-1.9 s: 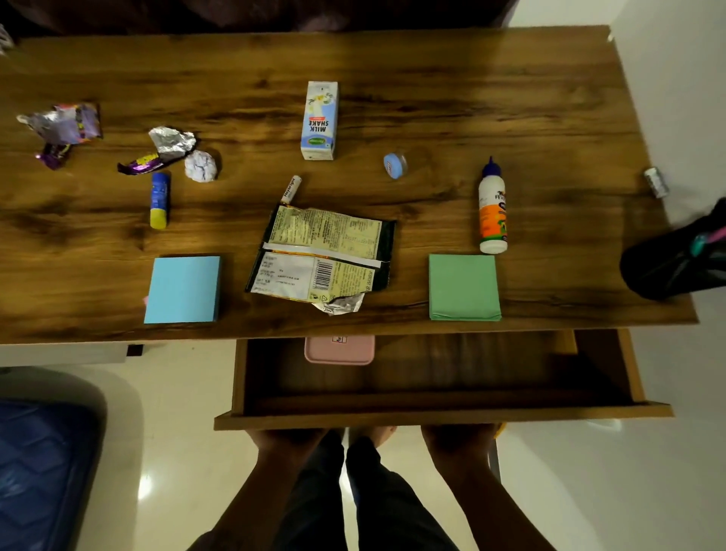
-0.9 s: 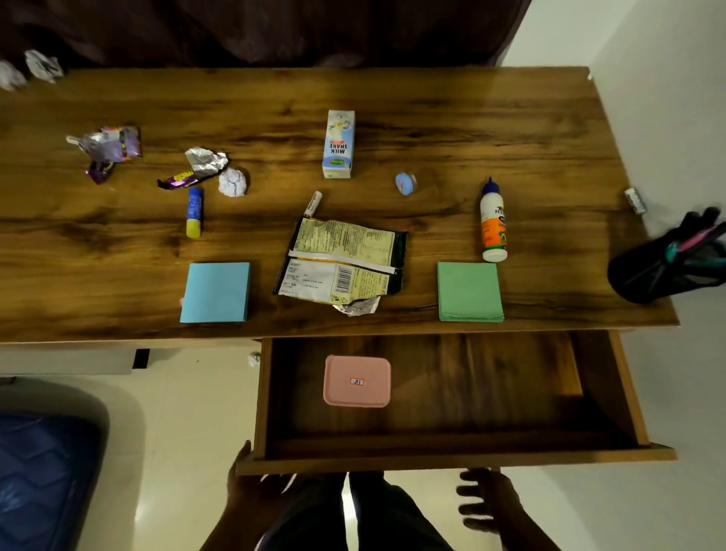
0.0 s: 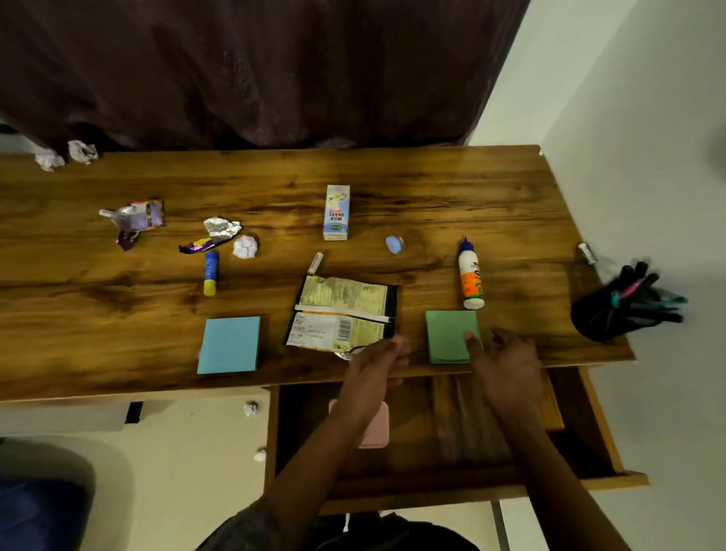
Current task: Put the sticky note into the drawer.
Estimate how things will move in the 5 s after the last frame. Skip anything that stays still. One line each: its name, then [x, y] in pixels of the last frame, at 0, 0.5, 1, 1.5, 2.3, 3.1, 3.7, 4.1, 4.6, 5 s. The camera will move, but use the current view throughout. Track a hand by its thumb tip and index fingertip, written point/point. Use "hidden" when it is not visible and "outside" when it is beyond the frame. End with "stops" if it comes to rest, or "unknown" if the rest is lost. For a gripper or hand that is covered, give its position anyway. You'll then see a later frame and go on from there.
green sticky note pad: [451, 336] [453, 337] [462, 385] [460, 427] [458, 437] [453, 441] stops
blue sticky note pad: [229, 344] [229, 344] [229, 344] [229, 344] [229, 344] [229, 344] [236, 352] [259, 387] [421, 421] [508, 421]
left hand: [398, 341]/[408, 345] [443, 303]/[426, 313] [437, 354]/[424, 356] [430, 385]/[432, 404] [448, 416]/[448, 423] [215, 340]/[183, 338] [202, 355]/[199, 345] [215, 402]/[218, 375] [377, 410]/[384, 406] [481, 402]/[478, 407]
right hand: [468, 332]/[488, 334] [470, 337]/[482, 338] [494, 387]/[497, 379] [491, 427]/[492, 417] [485, 434]/[488, 428] [246, 361]/[272, 328] [243, 348]/[249, 348] [280, 379]/[289, 364] [449, 425]/[453, 411] [536, 425]/[540, 418]

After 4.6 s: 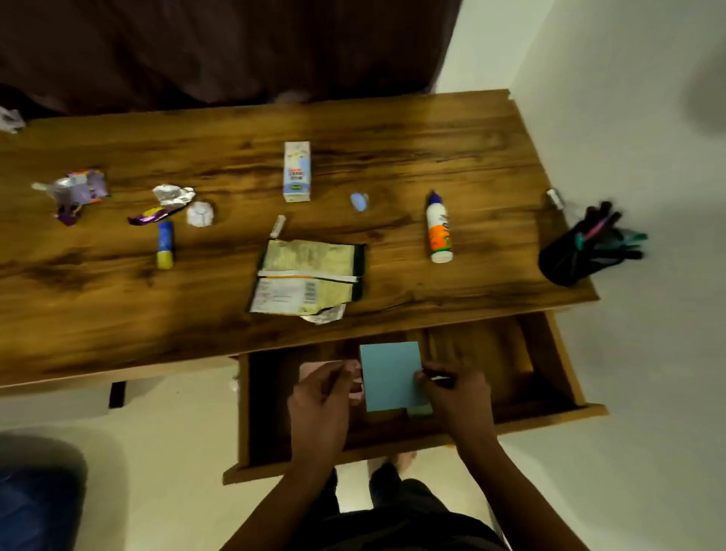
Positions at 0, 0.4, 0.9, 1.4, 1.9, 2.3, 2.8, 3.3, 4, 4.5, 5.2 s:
green sticky note pad: [420, 410] [420, 410] [420, 410] [437, 385] [439, 386] [446, 385] [430, 381] stops
blue sticky note pad: [392, 375] [484, 368] [489, 372] [482, 380] [484, 380] [488, 378] [475, 374] stops
clear plastic storage box: [327, 381] [327, 381] [327, 381] [327, 381] [327, 381] [327, 381] [327, 381] [336, 385] [403, 291] [405, 273] [405, 273]
pink box lid: [324, 374] [324, 374] [324, 374] [324, 374] [324, 374] [324, 374] [324, 374] [335, 381] [403, 285] [405, 265] [405, 266]
left hand: [345, 367]/[353, 362] [451, 352]/[450, 358] [478, 357]/[461, 365] [434, 381]/[416, 373] [438, 384]/[408, 365] [433, 384]/[413, 370] [315, 380]/[293, 365] [311, 365]/[317, 375] [375, 259]/[379, 269] [380, 236]/[389, 253] [336, 353]/[353, 361]
right hand: [420, 376]/[424, 363] [505, 370]/[510, 364] [503, 373]/[511, 366] [497, 380]/[498, 374] [497, 382]/[499, 382] [477, 381]/[483, 363] [374, 377]/[379, 370] [347, 369]/[346, 371] [438, 281]/[431, 289] [437, 258]/[438, 257] [474, 348]/[462, 367]

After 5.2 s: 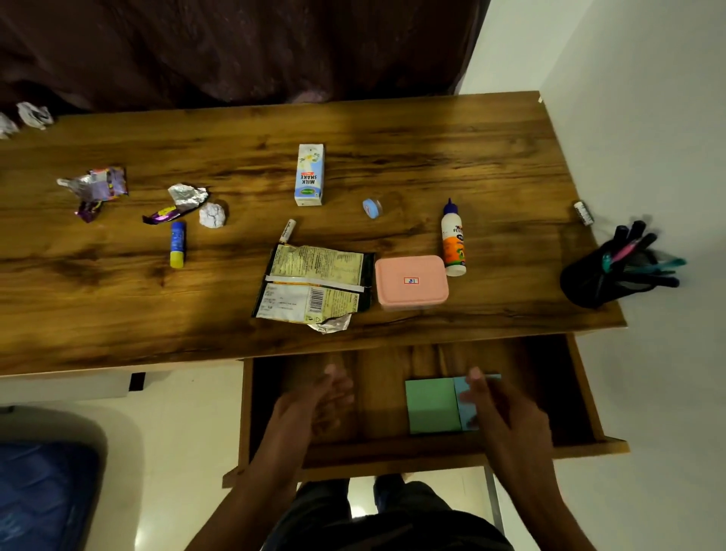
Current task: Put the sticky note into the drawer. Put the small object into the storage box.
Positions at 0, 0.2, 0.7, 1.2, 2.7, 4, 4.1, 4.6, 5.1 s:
wooden drawer: [417, 409] [417, 409] [417, 411] [417, 389] hidden hidden hidden hidden hidden
clear plastic storage box: [411, 287] [411, 287] [411, 287] [411, 287] [411, 287] [396, 293] [398, 295] [398, 292] [401, 288]
pink box lid: [411, 281] [411, 281] [411, 281] [411, 281] [411, 281] [394, 279] [395, 282] [394, 270] [415, 241]
left hand: [331, 372]/[350, 379] [314, 400]/[341, 414] [285, 439]/[338, 465] [251, 419]/[323, 417] [294, 368]/[325, 377] [412, 315]/[382, 253] [406, 313]/[384, 257] [403, 300]/[392, 259] [409, 302]/[396, 265]
right hand: [477, 377]/[464, 393] [463, 428]/[459, 447] [490, 434]/[465, 463] [511, 395]/[480, 406] [433, 341]/[442, 328] [392, 311]/[391, 266] [392, 318]/[393, 275] [391, 286]/[396, 288] [398, 257]/[410, 241]

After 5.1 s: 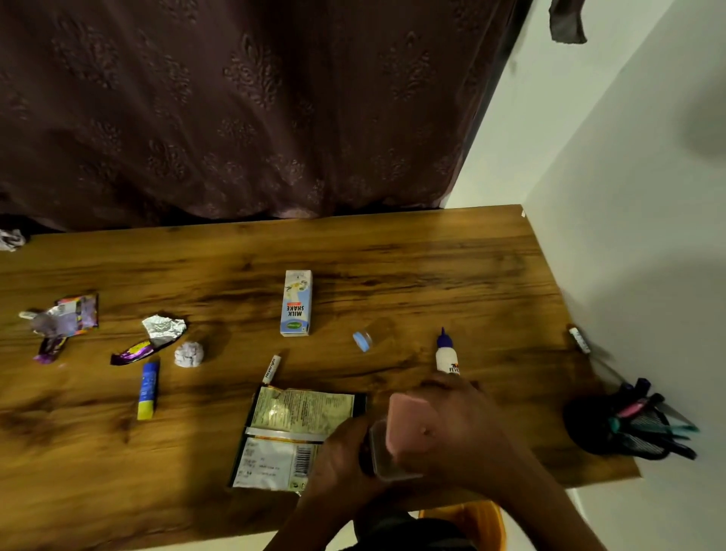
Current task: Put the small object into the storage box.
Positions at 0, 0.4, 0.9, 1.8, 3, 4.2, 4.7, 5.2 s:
clear plastic storage box: [397, 452] [409, 446] [410, 445] [410, 444] [409, 444] [401, 441] [397, 446] [408, 444]
pink box lid: [412, 426] [540, 418] [515, 432] stops
small white eraser: [580, 340] [580, 340] [580, 340] [580, 340] hidden hidden [381, 444] [380, 445]
left hand: [406, 476]/[391, 424] [406, 468]/[398, 423] [404, 468]/[395, 421] [406, 459]/[402, 415] [403, 461]/[393, 413] [401, 457]/[387, 416] [398, 477]/[383, 419] [400, 464]/[391, 412]
right hand: [394, 448]/[406, 411] [510, 416]/[554, 408] [492, 422]/[528, 418] [523, 359]/[536, 356] [562, 330]/[563, 331] [390, 450]/[392, 431] [391, 430]/[396, 436] [367, 328]/[375, 318]

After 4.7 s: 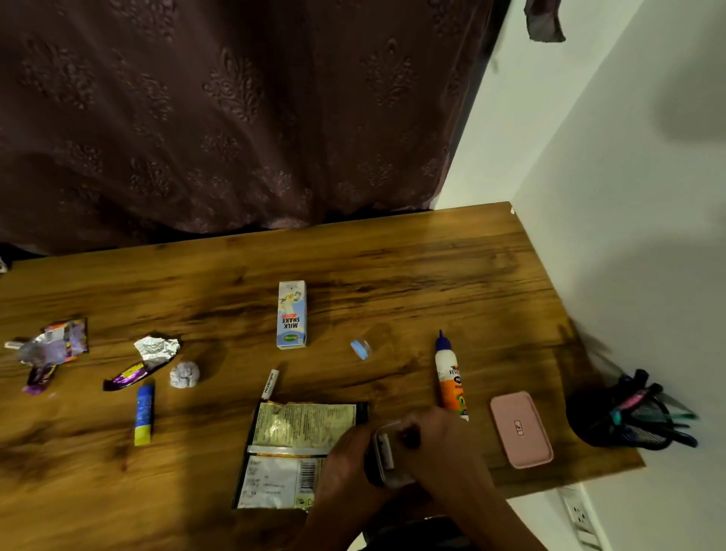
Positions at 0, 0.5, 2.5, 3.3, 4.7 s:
clear plastic storage box: [403, 453] [413, 451] [409, 450] [413, 449] [343, 456]
small white eraser: [386, 451] [385, 451] [387, 451] [388, 450] [335, 460]
small round blue sharpener: [361, 349] [361, 349] hidden [422, 449] [352, 455]
left hand: [406, 486]/[387, 428] [406, 472]/[395, 419] [399, 482]/[384, 424] [402, 476]/[385, 420] [335, 475]/[318, 436]
right hand: [395, 438]/[401, 445] [365, 336]/[373, 325] [418, 442]/[415, 436] [395, 406]/[398, 406] [274, 388]/[278, 374]

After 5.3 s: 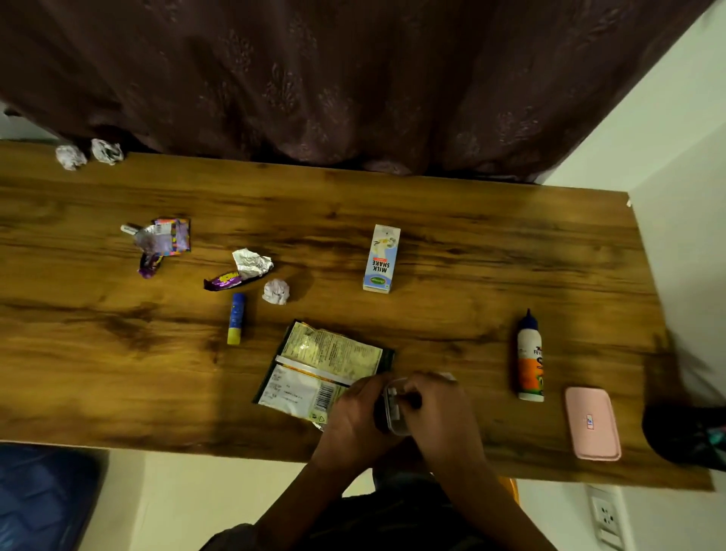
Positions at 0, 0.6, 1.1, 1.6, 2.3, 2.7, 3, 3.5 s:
clear plastic storage box: [408, 406] [408, 407] [390, 409] [216, 440] outside outside [8, 359] [17, 325]
small white eraser: [392, 404] [391, 408] [363, 415] [185, 460] outside outside outside outside
small round blue sharpener: hidden hidden [408, 407] [233, 442] outside outside [18, 371] [28, 333]
small white eraser: [404, 406] [400, 411] [379, 414] [195, 454] outside outside outside outside
left hand: [414, 424]/[397, 378] [421, 418]/[398, 376] [388, 418]/[361, 379] [211, 469]/[175, 422] outside outside outside [11, 355]/[13, 308]
right hand: [400, 393]/[395, 385] [399, 393]/[397, 377] [380, 405]/[385, 372] [246, 426]/[245, 403] outside outside/[14, 410] outside/[45, 352] outside/[42, 311]

